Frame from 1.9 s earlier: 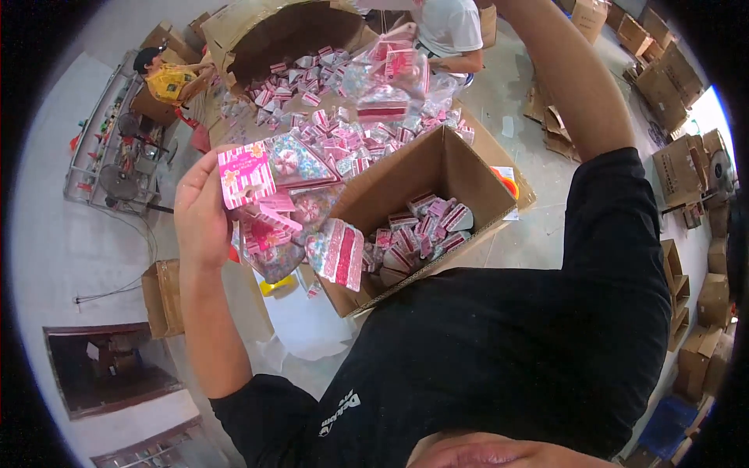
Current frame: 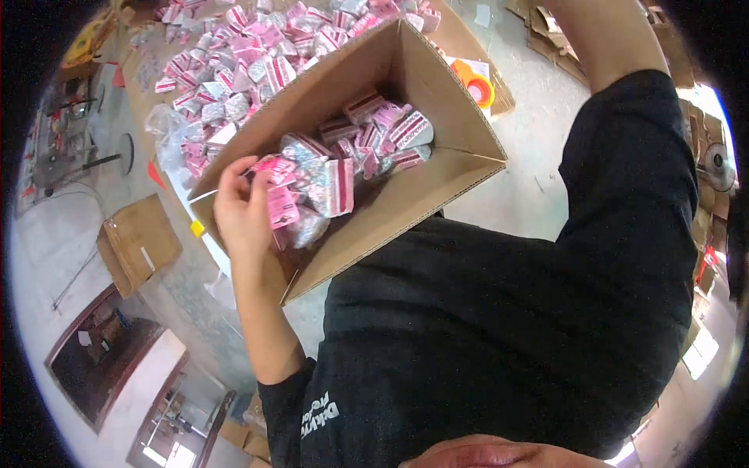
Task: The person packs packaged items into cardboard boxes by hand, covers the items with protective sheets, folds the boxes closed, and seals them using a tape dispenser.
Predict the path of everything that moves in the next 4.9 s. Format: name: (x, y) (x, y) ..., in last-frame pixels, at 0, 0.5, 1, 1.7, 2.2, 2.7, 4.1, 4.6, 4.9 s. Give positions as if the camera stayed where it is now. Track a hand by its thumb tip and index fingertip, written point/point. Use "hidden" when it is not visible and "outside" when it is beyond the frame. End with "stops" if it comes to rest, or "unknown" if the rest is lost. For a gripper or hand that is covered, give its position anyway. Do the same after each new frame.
bunch of bagged pink cake ornaments: (300, 190) (290, 205) (296, 195) (293, 203) (296, 199) (293, 204) (210, 303) (211, 322) (203, 277)
bunch of bagged pink cake ornaments: (396, 135) (396, 135) (396, 135) (396, 135) (396, 135) (396, 135) (399, 132) (372, 107) (381, 123)
left hand: (264, 173)/(255, 160) (216, 193)/(217, 182) (214, 178)/(231, 179) (217, 189)/(231, 190) (221, 188)/(235, 190) (223, 197)/(236, 198) (173, 376)/(137, 370) (172, 412)/(150, 399) (123, 389)/(95, 352)

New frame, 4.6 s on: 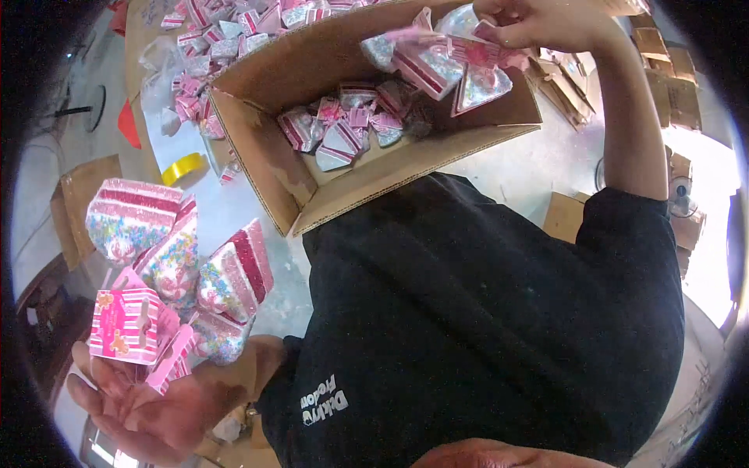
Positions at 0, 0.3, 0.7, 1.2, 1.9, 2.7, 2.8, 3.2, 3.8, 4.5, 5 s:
brown cardboard box: (363, 117) (363, 117) (363, 117) (363, 117) (375, 102) (342, 129) stops
white protective sheet: (228, 211) (228, 211) (228, 211) (228, 211) (228, 211) (218, 212) (220, 212) (212, 218) (203, 235) (192, 235) (162, 239)
bunch of bagged pink cake ornaments: (176, 281) (206, 175) (366, 111) (342, 123) (342, 123) hidden hidden hidden hidden hidden hidden
bunch of bagged pink cake ornaments: (445, 61) (415, 91) (418, 101) (408, 104) (408, 104) (408, 104) (408, 104) hidden hidden hidden hidden
right hand: (503, 45)/(518, 38) (460, 75)/(478, 79) (436, 44)/(442, 43) (535, 46)/(542, 57) (537, 61)/(535, 56) (681, 360)/(682, 274) (681, 353)/(679, 299) outside (146, 434)/(142, 413) (209, 244)/(226, 217) (172, 257)/(190, 247)

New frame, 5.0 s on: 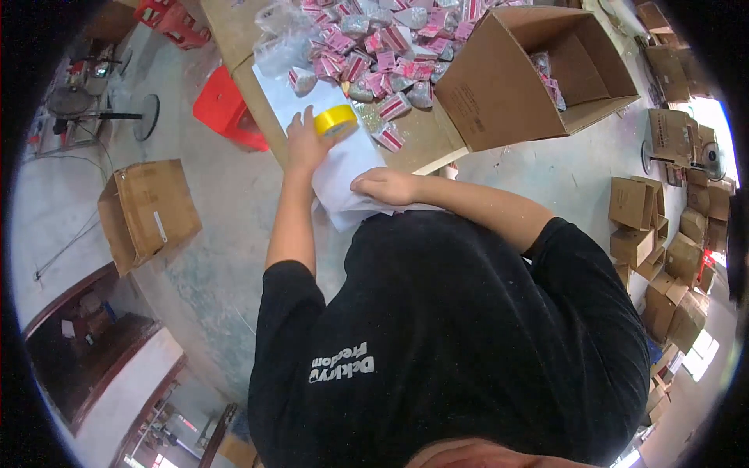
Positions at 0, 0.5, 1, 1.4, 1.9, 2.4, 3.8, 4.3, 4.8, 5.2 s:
white protective sheet: (345, 170) (362, 153) (538, 176) (574, 151) (651, 90) (650, 49) hidden hidden hidden (593, 28)
yellow tape roll: (335, 122) (320, 100) (314, 87) (305, 92) stops
left hand: (328, 132)/(312, 115) (324, 114)/(309, 105) (316, 99)/(301, 89) (309, 83)/(289, 76) (496, 98)/(494, 80) (571, 21)/(556, 18) unknown
right hand: (350, 194)/(356, 195) (384, 222)/(399, 205) (689, 367)/(693, 341) (706, 321)/(716, 295) (687, 148)/(696, 99) unknown

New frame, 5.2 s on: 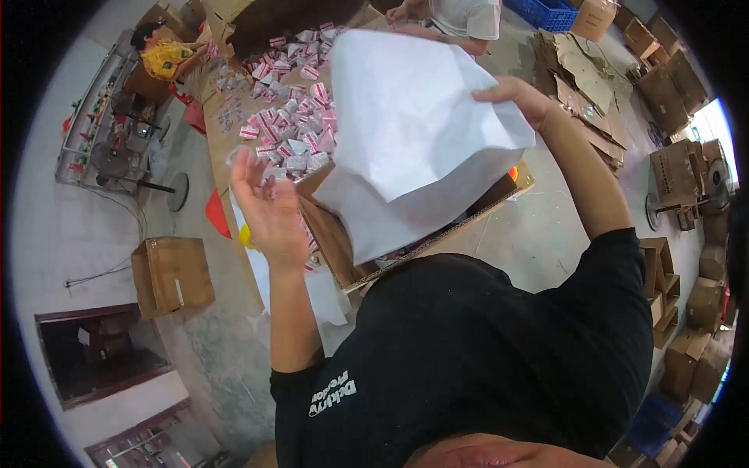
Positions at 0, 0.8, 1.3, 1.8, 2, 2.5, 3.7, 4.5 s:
white protective sheet: (415, 140) (404, 212) (414, 212) (413, 219) stops
bagged pink cake ornament: hidden hidden hidden hidden hidden hidden (205, 150) (217, 129)
bunch of bagged pink cake ornaments: hidden hidden hidden hidden hidden hidden (322, 134) (409, 143)
left hand: (280, 172)/(246, 150) (406, 219)/(404, 182) (397, 226)/(397, 213) (397, 220)/(395, 200) (410, 240)/(393, 206) (299, 173)/(317, 176) (198, 167)/(188, 138) (204, 194)/(187, 101)
right hand: (474, 95)/(458, 97) (452, 177)/(448, 169) (432, 206)/(431, 193) (442, 213)/(450, 197) (447, 221)/(457, 206) (397, 197)/(407, 193) (322, 116)/(334, 113) (425, 88)/(425, 101)

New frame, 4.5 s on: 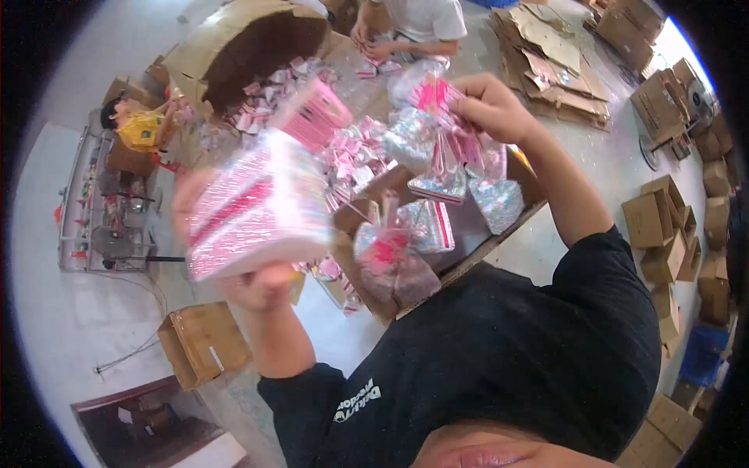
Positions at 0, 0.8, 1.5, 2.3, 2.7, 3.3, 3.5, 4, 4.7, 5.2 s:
bagged pink cake ornament: (260, 201) (328, 153) hidden hidden hidden hidden hidden hidden hidden hidden
bunch of bagged pink cake ornaments: (439, 164) (442, 229) (448, 224) (460, 210) (460, 210) (460, 210) (460, 210) hidden hidden hidden
bunch of bagged pink cake ornaments: hidden hidden (324, 116) (411, 192) (409, 184) (411, 231) (409, 240) (411, 214) stops
bunch of bagged pink cake ornaments: hidden hidden hidden (394, 165) (385, 187) (409, 70) (462, 50) (450, 201) (452, 212) (437, 214)
left hand: (277, 285)/(203, 172) (338, 157)/(326, 145) (281, 116)/(286, 114) (387, 262)/(390, 252) (435, 246)/(428, 240) (422, 253)/(369, 236) (426, 254)/(375, 232) (391, 249)/(369, 234) (382, 252)/(349, 246) (376, 257)/(332, 255)
right hand: (448, 107)/(450, 120) (472, 188)/(488, 187) (472, 186)/(482, 185) (388, 158)/(379, 152) (393, 186)/(380, 179) (367, 37)/(370, 50) outside (475, 183)/(464, 172) (464, 191)/(445, 167) (461, 210)/(428, 192)

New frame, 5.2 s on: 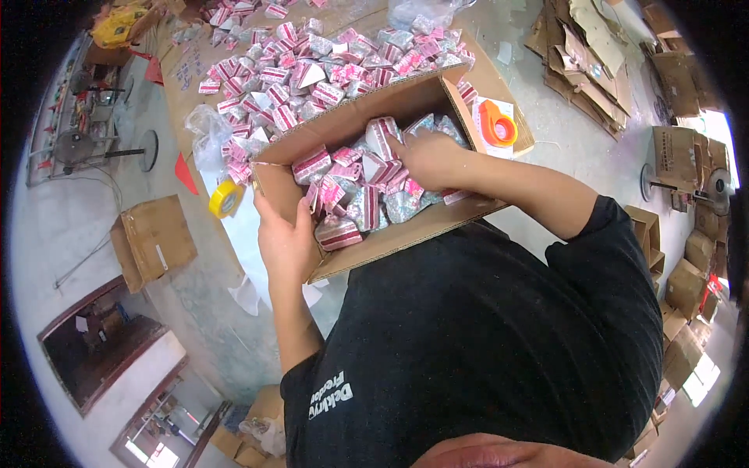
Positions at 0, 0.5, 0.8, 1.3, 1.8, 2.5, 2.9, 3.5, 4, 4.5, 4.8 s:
brown cardboard box: (374, 175) (376, 167) (371, 160) (374, 166) (376, 161) (384, 170) (389, 172) (391, 170) (382, 175) stops
orange tape dispenser: (496, 124) (496, 124) (496, 124) (496, 124) (496, 124) (496, 124) (494, 118) (506, 63) (371, 182) (342, 190) (335, 193)
left hand: (304, 201)/(259, 188) (375, 210)/(322, 176) (369, 253)/(337, 193) (325, 190)/(265, 187) (319, 158)/(269, 155) (298, 162)/(290, 178) (282, 175)/(283, 180) (288, 173)/(287, 182) (283, 192)/(288, 187) (297, 198)/(304, 194) (286, 203)/(291, 204)
right hand: (420, 167)/(389, 135) (426, 178)/(439, 147) (415, 121)/(422, 121) (379, 134)/(392, 98) (372, 144)/(390, 97) (350, 141)/(359, 113) (481, 130)/(491, 131) (532, 69)/(506, 75) (394, 186)/(380, 180) (353, 189)/(365, 177) (329, 197)/(367, 172)

